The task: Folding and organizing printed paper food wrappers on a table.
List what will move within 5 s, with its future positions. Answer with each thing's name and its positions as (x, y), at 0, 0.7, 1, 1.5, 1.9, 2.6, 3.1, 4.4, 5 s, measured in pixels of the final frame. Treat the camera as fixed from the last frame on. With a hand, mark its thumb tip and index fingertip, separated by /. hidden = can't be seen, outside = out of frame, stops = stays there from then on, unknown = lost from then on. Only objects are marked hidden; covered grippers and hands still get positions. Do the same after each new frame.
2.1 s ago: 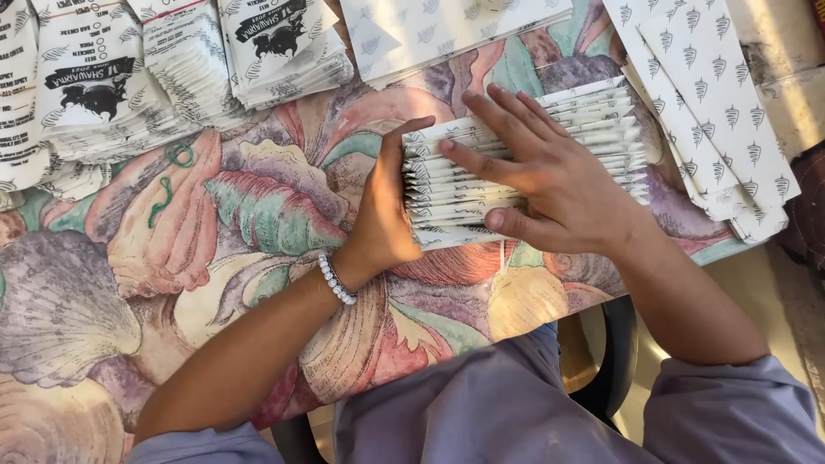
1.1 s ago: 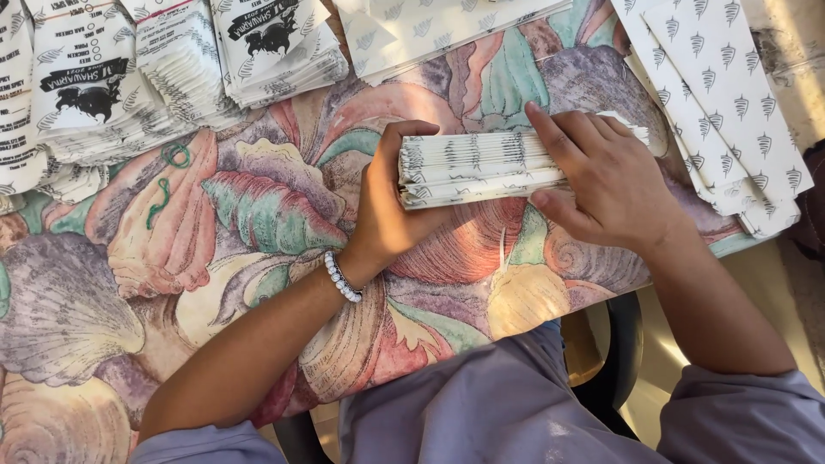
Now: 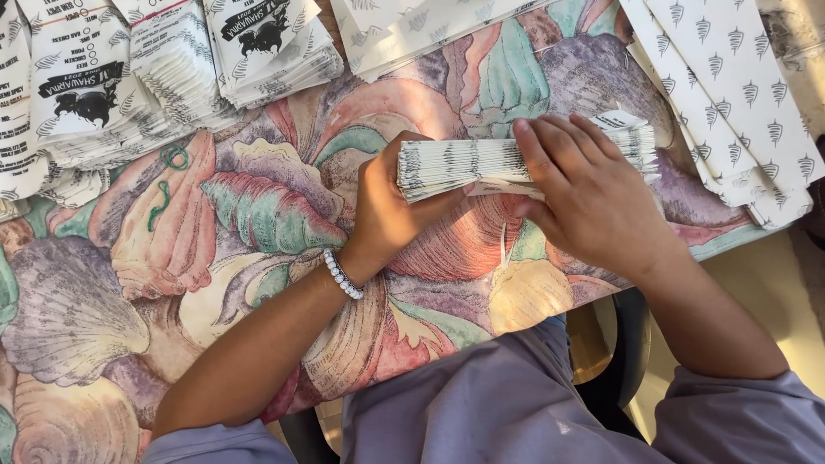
stack of folded leaf-print wrappers: (516, 160) (534, 165) (525, 198) (529, 177) (533, 179) (521, 177) (521, 177) (533, 181) (531, 181)
loose pile of folded leaf-print wrappers: (728, 97) (728, 97) (728, 97) (728, 97) (728, 97) (728, 97) (728, 97) (728, 97) (710, 84)
left hand: (471, 190)/(444, 157) (520, 182)/(477, 163) (524, 184)/(485, 134) (486, 231)/(496, 150) (487, 231)/(503, 145) (517, 220)/(523, 125) (503, 224)/(513, 132) (504, 227)/(517, 138) (503, 223)/(517, 138)
right hand: (510, 210)/(516, 129) (566, 173)/(547, 134) (571, 164)/(557, 148) (556, 237)/(557, 113) (548, 202)/(560, 110) (523, 189)/(535, 121) (519, 226)/(540, 139) (647, 112)/(694, 35) (660, 104)/(755, 27)

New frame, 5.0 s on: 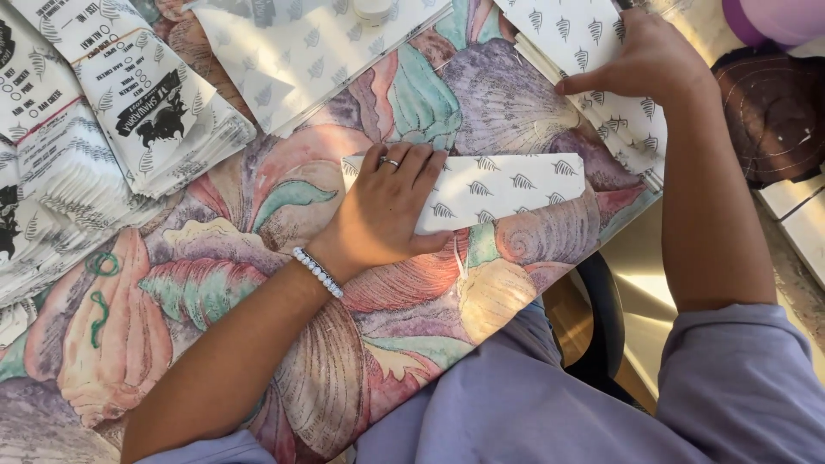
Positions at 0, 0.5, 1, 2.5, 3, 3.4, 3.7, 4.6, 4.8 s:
stack of folded leaf-print wrappers: (464, 191) (462, 193) (481, 220) (469, 196) (418, 206) (427, 199) (425, 197) (422, 215) (422, 214)
loose pile of folded leaf-print wrappers: (593, 64) (626, 80) (481, 179) (461, 153) hidden hidden hidden hidden hidden
left hand: (451, 235)/(439, 155) (457, 240)/(439, 137) (469, 250)/(489, 179) (432, 273)/(346, 176) (347, 228)/(329, 191) (367, 249)/(333, 187) (382, 249)/(326, 181) (389, 257)/(355, 216) (390, 250)/(362, 208)
right hand: (557, 91)/(616, 6) (623, 28)/outside (485, 183)/(455, 130) (462, 192)/(448, 124) (461, 244)/(468, 133) (629, 144)/(559, 96) (628, 138)/(543, 92) (474, 204)/(444, 170) (473, 202)/(448, 174)

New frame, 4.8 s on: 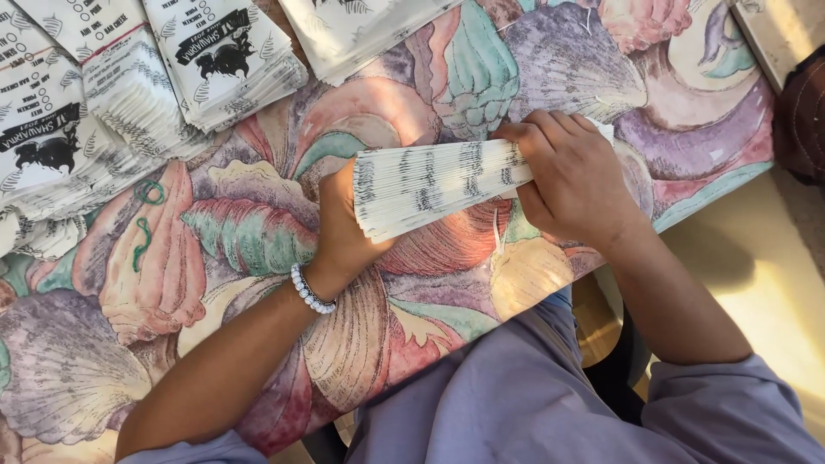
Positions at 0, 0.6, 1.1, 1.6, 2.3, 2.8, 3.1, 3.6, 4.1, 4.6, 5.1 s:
left hand: (433, 208)/(409, 162) (433, 192)/(347, 116) (441, 230)/(403, 141) (432, 234)/(411, 123) (453, 237)/(442, 98) (477, 209)/(447, 118) (477, 209)/(437, 117) (431, 238)/(406, 131) (424, 236)/(437, 105) (427, 237)/(421, 130) (429, 234)/(417, 127)
right hand: (524, 170)/(500, 139) (520, 140)/(506, 146) (538, 212)/(495, 89) (543, 205)/(522, 124) (470, 180)/(468, 102) (472, 219)/(474, 97) (469, 220)/(476, 113) (544, 216)/(525, 85) (583, 179)/(555, 112) (546, 196)/(535, 62) (496, 159)/(487, 100)

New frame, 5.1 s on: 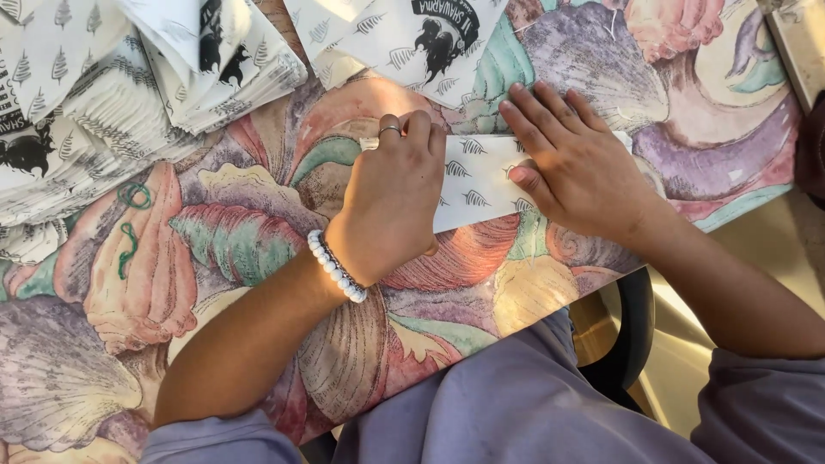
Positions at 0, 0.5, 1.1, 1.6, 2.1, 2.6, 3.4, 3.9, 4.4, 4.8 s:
stack of folded leaf-print wrappers: (487, 178) (495, 172) (494, 170) (498, 175) (505, 175) (511, 184) (514, 72) (552, 71) (542, 76) (509, 99)
left hand: (434, 243)/(426, 132) (525, 219)/(501, 113) (495, 216)/(496, 127) (495, 217)/(495, 131) (500, 224)/(495, 133) (488, 204)/(492, 135) (484, 113)/(468, 89) (542, 168)/(489, 108) (544, 149)/(502, 73) (521, 140)/(495, 93)
right hand: (511, 174)/(503, 106) (509, 171)/(503, 103) (512, 219)/(508, 114) (518, 186)/(515, 112) (518, 160)/(517, 122) (513, 177)/(530, 128) (577, 72)/outside (535, 127)/(555, 72) (537, 129)/(546, 61) (526, 129)/(528, 58)

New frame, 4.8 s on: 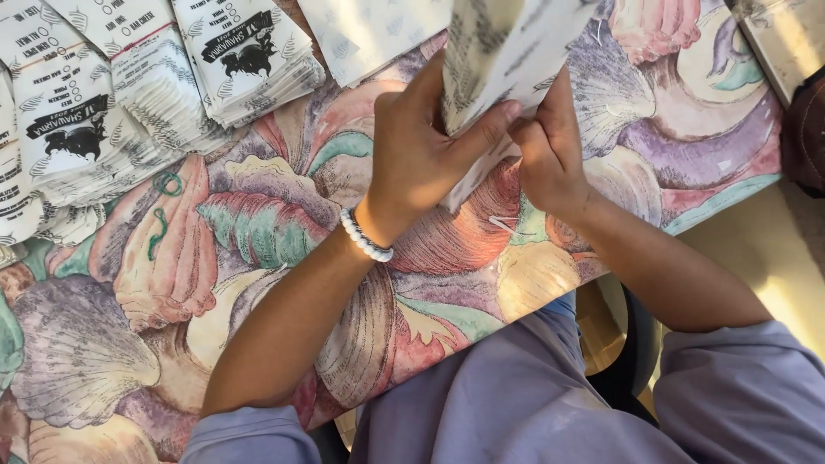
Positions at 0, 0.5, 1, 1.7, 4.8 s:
stack of folded leaf-print wrappers: (503, 84) (715, 77) (718, 74) (710, 55) (733, 53)
left hand: (512, 109)/(489, 75) (649, 45)/(595, 32) (607, 48)/(664, 4) (610, 22)/outside unknown
right hand: (521, 118)/(519, 52) (744, 60)/(730, 30) (782, 58)/(746, 43) (689, 123)/(774, 5) (703, 147)/outside

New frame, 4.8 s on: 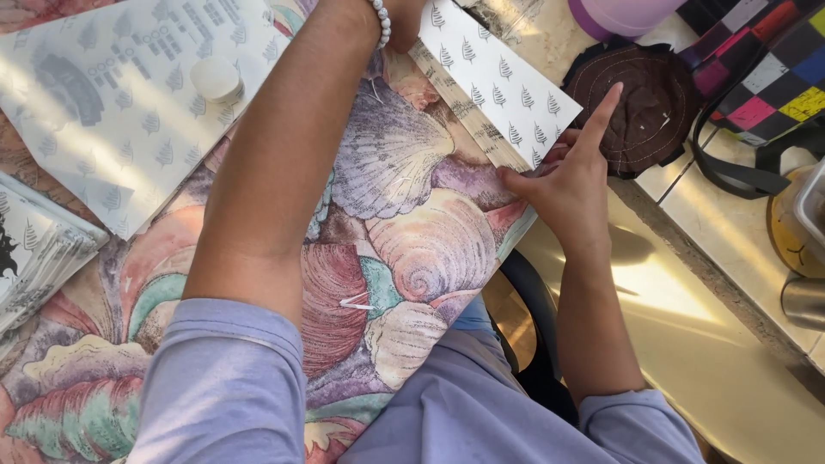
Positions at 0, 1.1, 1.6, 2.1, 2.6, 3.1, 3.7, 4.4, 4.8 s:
stack of folded leaf-print wrappers: (490, 90) (481, 84) (478, 80) (458, 91) stops
flat unfolded wrapper sheets: (135, 97) (135, 97) (135, 97) (135, 97) (135, 97) (122, 102) (142, 97) (130, 92) (117, 142)
right hand: (502, 173)/(623, 89) (479, 94)/(477, 56) (460, 107)/(473, 55) (281, 136)/(262, 86) (173, 137)/(142, 151) (142, 136)/(157, 125) (146, 126)/(136, 117) (174, 144)/(117, 114) (173, 57)/outside

